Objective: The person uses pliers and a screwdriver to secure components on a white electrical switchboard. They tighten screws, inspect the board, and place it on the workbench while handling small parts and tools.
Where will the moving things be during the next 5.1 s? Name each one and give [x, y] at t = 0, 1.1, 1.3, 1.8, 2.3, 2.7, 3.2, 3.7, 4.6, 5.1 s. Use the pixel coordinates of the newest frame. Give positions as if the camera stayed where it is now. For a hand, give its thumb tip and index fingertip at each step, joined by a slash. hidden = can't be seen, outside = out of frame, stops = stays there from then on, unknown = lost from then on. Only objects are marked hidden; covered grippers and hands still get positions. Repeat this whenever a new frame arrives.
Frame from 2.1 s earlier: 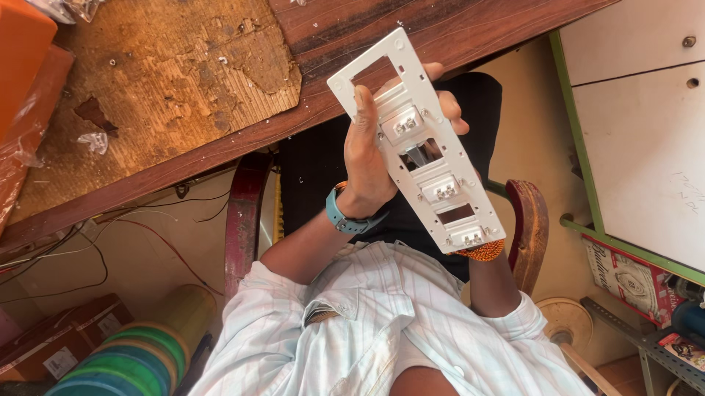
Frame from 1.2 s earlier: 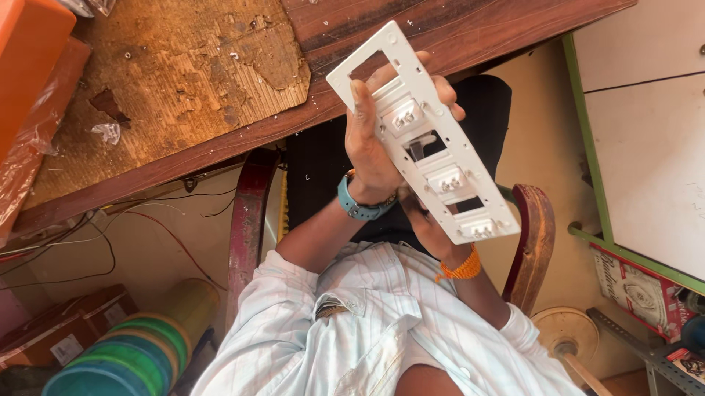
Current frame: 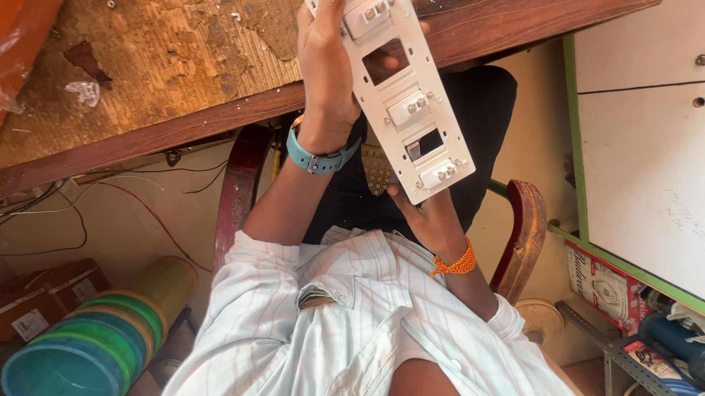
white switchboard plate: [388, 66] [384, 89] [373, 93] [340, 80] [377, 106] [386, 115] [372, 80] [381, 80] [375, 69] [396, 105]
pink-handled pliers: [419, 160] [405, 185] [398, 180] [410, 162] [407, 180] [404, 200] [425, 152] [416, 156] [413, 149] [415, 161]
left hand: [369, 12]/[405, 6] [321, 41]/[396, 37] [315, 45]/[388, 34] [276, 43]/[365, 41] [328, 42]/[394, 47] [332, 39]/[414, 59] [306, 48]/[388, 34] [317, 45]/[407, 38] [309, 49]/[403, 32] [337, 59]/[436, 76]
right hand: [389, 190]/[393, 183] [391, 182]/[395, 148] [394, 164]/[398, 130] [403, 199]/[394, 185] [418, 170]/[389, 163] [409, 230]/[384, 206] [402, 182]/[403, 156] [403, 186]/[409, 157] [415, 182]/[406, 158] [402, 227]/[385, 218]

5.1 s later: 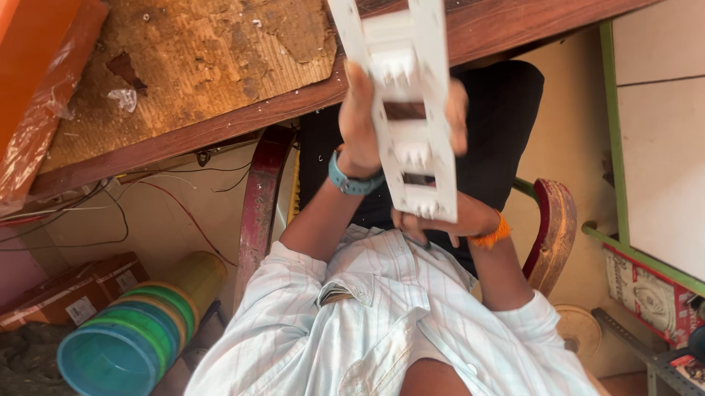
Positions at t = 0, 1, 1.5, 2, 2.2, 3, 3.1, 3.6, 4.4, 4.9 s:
white switchboard plate: [403, 105] [376, 61] [349, 65] [534, 181] [514, 179] [507, 151] [507, 149] [519, 147] [510, 150] [499, 147]
pink-handled pliers: [430, 162] [432, 189] [509, 175] [652, 159] [645, 152] [592, 152] [563, 172] [530, 151] [470, 113] [465, 115]
left hand: [346, 62]/[443, 75] [244, 50]/outside [286, 115]/[319, 9] [445, 231]/[506, 178] [457, 153]/[475, 128] [446, 105]/[457, 97] [446, 98]/[457, 96] [452, 89]/[457, 99] [452, 95]/[452, 107] [447, 92]/[446, 106]
right hand: [416, 227]/[399, 218] [415, 201]/[417, 197] [534, 165]/[496, 136] [638, 148]/[611, 142] [579, 162]/[589, 133] [557, 160]/[591, 123] [534, 170]/[565, 134] [481, 152]/[498, 96] [462, 145]/[481, 95] [456, 144]/[475, 97]

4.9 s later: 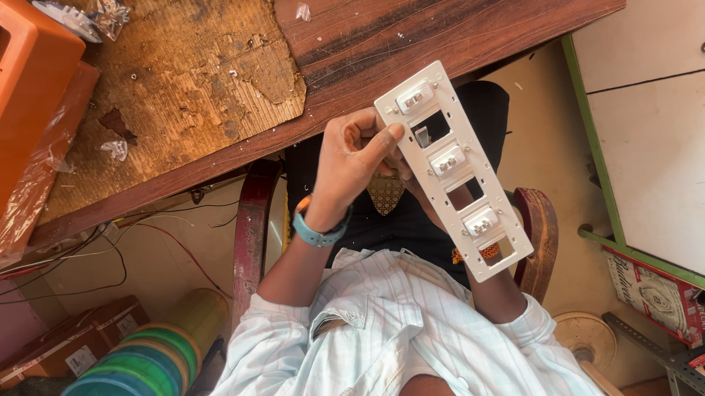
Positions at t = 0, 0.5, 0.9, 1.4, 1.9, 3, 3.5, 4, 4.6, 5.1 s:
white switchboard plate: [453, 172] [441, 170] [431, 178] [426, 185] [425, 178] [432, 190] [443, 186] [434, 189] [408, 244] [438, 189]
pink-handled pliers: [425, 143] [421, 143] [422, 133] [420, 138] [417, 140] [420, 145] [441, 138] [434, 152] [428, 153] [422, 153]
left hand: [398, 127]/[401, 139] [395, 128]/[398, 136] [391, 113]/[394, 127] [389, 120]/[374, 137] [390, 119]/[384, 145] [398, 132]/[386, 109] [401, 131]/[385, 108] [383, 132]/[401, 121] [376, 141]/[449, 158] [352, 108]/[439, 88]
right hand: [420, 170]/[432, 125] [408, 166]/[418, 123] [401, 162]/[409, 120] [402, 179]/[410, 141] [402, 181]/[411, 147] [401, 177]/[408, 145] [413, 180]/[420, 149] [420, 178]/[425, 151] [417, 188]/[415, 162] [409, 172]/[410, 148]

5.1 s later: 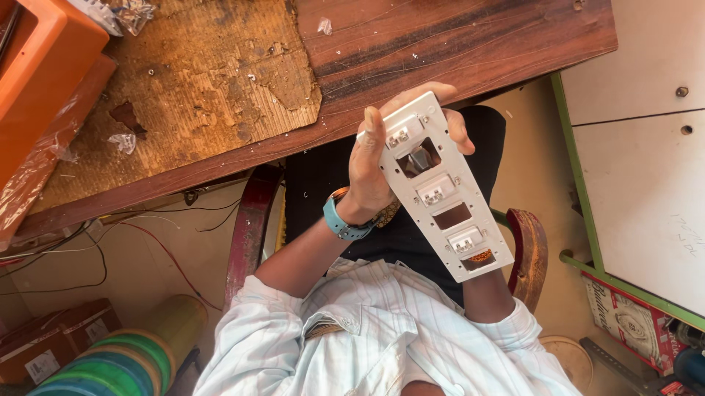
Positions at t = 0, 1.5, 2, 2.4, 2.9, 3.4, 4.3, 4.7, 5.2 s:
white switchboard plate: [441, 192] [418, 142] [374, 146] [377, 152] [390, 148] [394, 147] [388, 152] [371, 147] [383, 164]
pink-handled pliers: [421, 163] [453, 213] [394, 177] [394, 187] [405, 186] [406, 184] [400, 180] [408, 174] [404, 181]
left hand: [365, 110]/[446, 98] [326, 53]/[390, 44] [308, 56]/[353, 59] [325, 93]/[400, 85] [340, 97]/[417, 105] [337, 93]/[416, 93] [331, 84]/[396, 86] [320, 95]/[383, 88] [339, 81]/[390, 77]
right hand: [407, 180]/[409, 157] [458, 218]/[438, 181] [366, 219]/[362, 185] [368, 220]/[367, 207] [381, 204]/[387, 180] [383, 204]/[389, 177] [391, 204]/[392, 181] [397, 224]/[393, 204] [378, 205]/[381, 184]

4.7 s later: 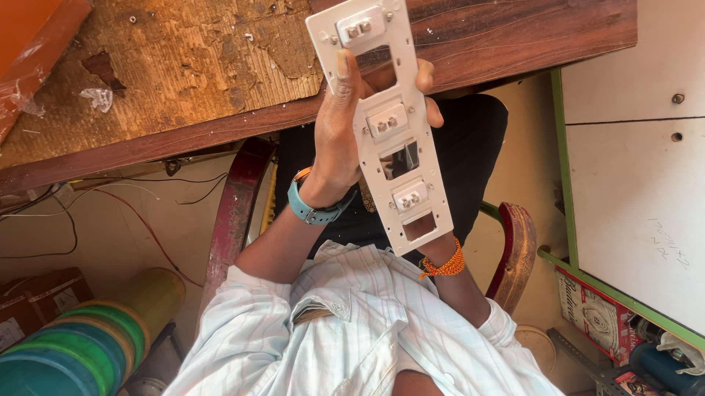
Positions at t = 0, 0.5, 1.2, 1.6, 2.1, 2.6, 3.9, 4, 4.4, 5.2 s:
white switchboard plate: [388, 130] [396, 150] [358, 97] [363, 78] [375, 81] [398, 70] [397, 61] [405, 58] [414, 57] [401, 53]
pink-handled pliers: [410, 162] [407, 168] [513, 174] [431, 202] [418, 213] [422, 208] [415, 204] [417, 205] [422, 203] [429, 196]
left hand: [338, 65]/[406, 65] [357, 52]/[416, 53] [269, 36]/[343, 5] [298, 38]/[364, 15] [359, 70]/[381, 48] [374, 101]/[455, 80] [367, 79]/[452, 61] [374, 73]/[462, 65] [384, 72]/[476, 64] [366, 76]/[459, 65]
right hand: [394, 213]/[392, 192] [378, 193]/[384, 171] [479, 185]/[477, 156] [404, 219]/[402, 197] [395, 222]/[398, 202] [397, 211]/[401, 197] [399, 210]/[401, 203] [401, 207]/[398, 195] [416, 197]/[417, 168] [415, 194]/[416, 180]

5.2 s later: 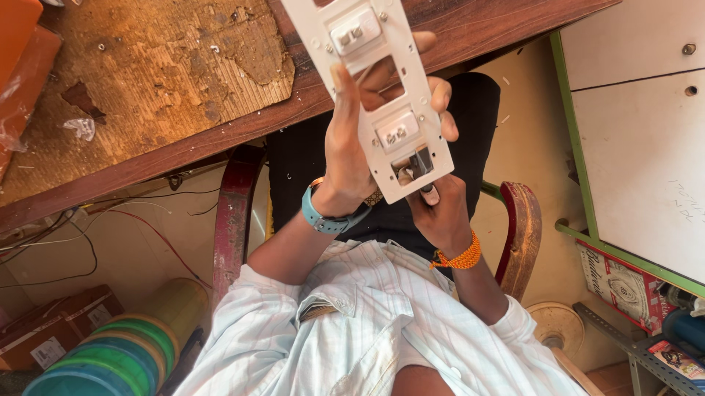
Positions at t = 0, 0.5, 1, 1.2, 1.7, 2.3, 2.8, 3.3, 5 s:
white switchboard plate: [362, 46] [378, 49] [326, 50] [309, 0] [206, 69] [206, 63] [194, 33] [189, 0] [186, 50]
pink-handled pliers: [425, 183] [429, 186] [445, 210] [577, 141] [468, 65] outside stops
left hand: [328, 74]/[425, 50] [351, 64]/[436, 54] [314, 85]/[409, 35] [318, 75]/[290, 16] [266, 121]/[147, 25] [288, 92]/[234, 31] [238, 57]/[218, 12] [264, 44]/outside [160, 121]/[181, 118]
right hand: [406, 185]/[405, 170] [405, 183]/[407, 172] [442, 234]/[421, 209] [557, 169]/[580, 126] [451, 125]/[457, 61] [354, 7]/outside outside outside outside

